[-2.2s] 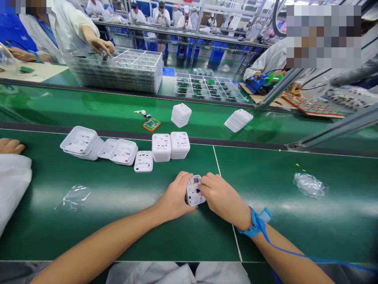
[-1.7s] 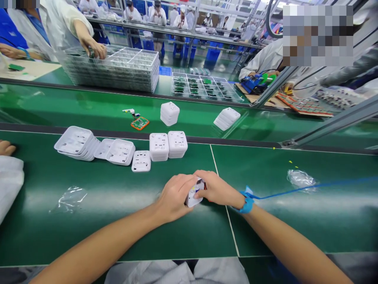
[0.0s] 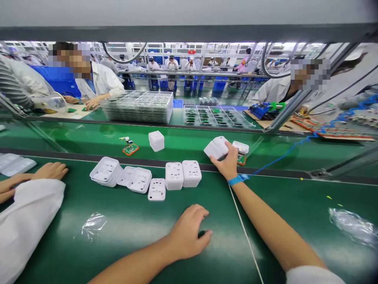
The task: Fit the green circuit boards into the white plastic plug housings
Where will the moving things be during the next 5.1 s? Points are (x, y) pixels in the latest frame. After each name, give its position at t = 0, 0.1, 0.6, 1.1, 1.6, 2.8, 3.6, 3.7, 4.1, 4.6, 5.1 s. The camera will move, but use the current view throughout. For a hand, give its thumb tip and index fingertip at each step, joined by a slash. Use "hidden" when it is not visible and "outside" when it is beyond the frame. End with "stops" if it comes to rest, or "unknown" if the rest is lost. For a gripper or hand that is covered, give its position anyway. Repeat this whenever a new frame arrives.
white plastic plug housing: (240, 147) (240, 147) (240, 147) (240, 147) (213, 143) (231, 140) stops
green circuit board with orange rim: (241, 159) (241, 159) (241, 159) (241, 159) (210, 154) (207, 147) stops
stack of white plug housings: (216, 148) (216, 157) (210, 172) stops
left hand: (207, 233)/(210, 218) (208, 233)/(210, 220) (209, 231)/(212, 223) (210, 232)/(214, 223) (207, 232)/(212, 223) (208, 231)/(213, 223) (205, 234)/(211, 224) (205, 234)/(212, 225) (210, 238)/(217, 231) (210, 249)/(215, 234) (209, 246)/(219, 232)
right hand: (213, 156)/(224, 142) (212, 165)/(225, 151) (201, 187)/(215, 165) (204, 187)/(210, 166) (211, 138)/(214, 136) (233, 146)/(239, 143) (223, 161)/(223, 165) (223, 161)/(224, 164) (223, 161)/(225, 153) (222, 161)/(220, 162) (222, 162)/(220, 163)

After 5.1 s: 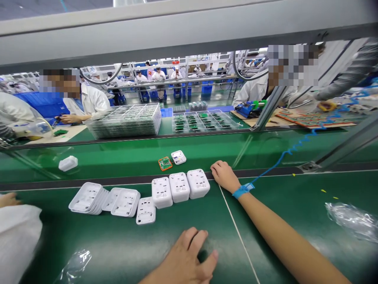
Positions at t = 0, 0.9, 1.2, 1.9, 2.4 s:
left hand: (206, 271)/(214, 253) (208, 274)/(212, 246) (209, 275)/(214, 248) (209, 281)/(216, 261) outside/(209, 274)

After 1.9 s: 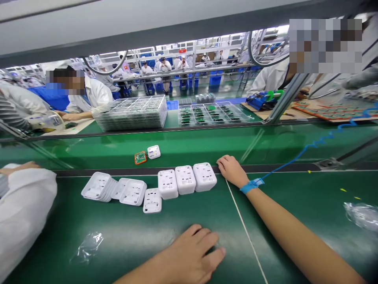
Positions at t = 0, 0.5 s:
left hand: (212, 269)/(220, 251) (211, 271)/(213, 263)

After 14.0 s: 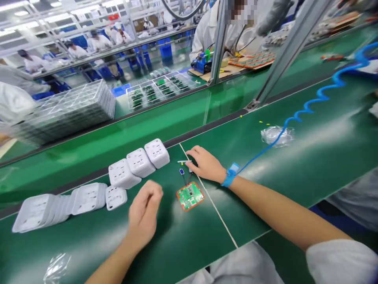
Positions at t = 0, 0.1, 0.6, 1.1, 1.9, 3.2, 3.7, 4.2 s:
green circuit board with orange rim and wired parts: (190, 196) (190, 196) (186, 204) (187, 209) (172, 215) (174, 203) (175, 207) (175, 209)
left hand: (163, 184)/(167, 187) (165, 181)/(168, 189) (171, 183)/(172, 183) (171, 192)/(171, 192) (178, 188)/(181, 189) (175, 189)/(177, 194) (177, 191)/(177, 190) (177, 191)/(178, 190)
right hand: (187, 164)/(185, 157) (186, 166)/(183, 159) (182, 180)/(180, 174) (184, 184)/(182, 183) (176, 189)/(176, 178) (185, 180)/(184, 182) (183, 185)/(180, 190) (183, 184)/(180, 191)

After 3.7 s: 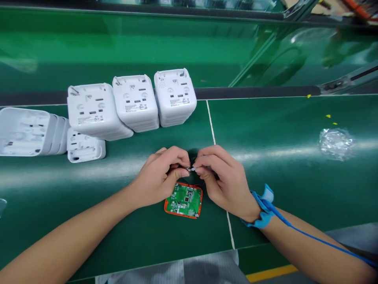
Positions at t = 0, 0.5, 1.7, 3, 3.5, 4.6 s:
green circuit board with orange rim and wired parts: (184, 200) (185, 205) (212, 219) (208, 230) hidden (230, 176)
white plastic plug housing: (92, 106) (92, 106) (92, 106) (178, 194) (177, 180) (175, 174)
left hand: (185, 168)/(189, 168) (186, 169)/(188, 169) (178, 171)/(167, 168) (177, 182)/(177, 172) (188, 215)/(184, 166) (186, 211)/(179, 162)
right hand: (202, 166)/(196, 172) (202, 165)/(196, 173) (203, 163)/(197, 161) (188, 185)/(181, 185) (185, 189)/(181, 184) (182, 178)/(186, 193)

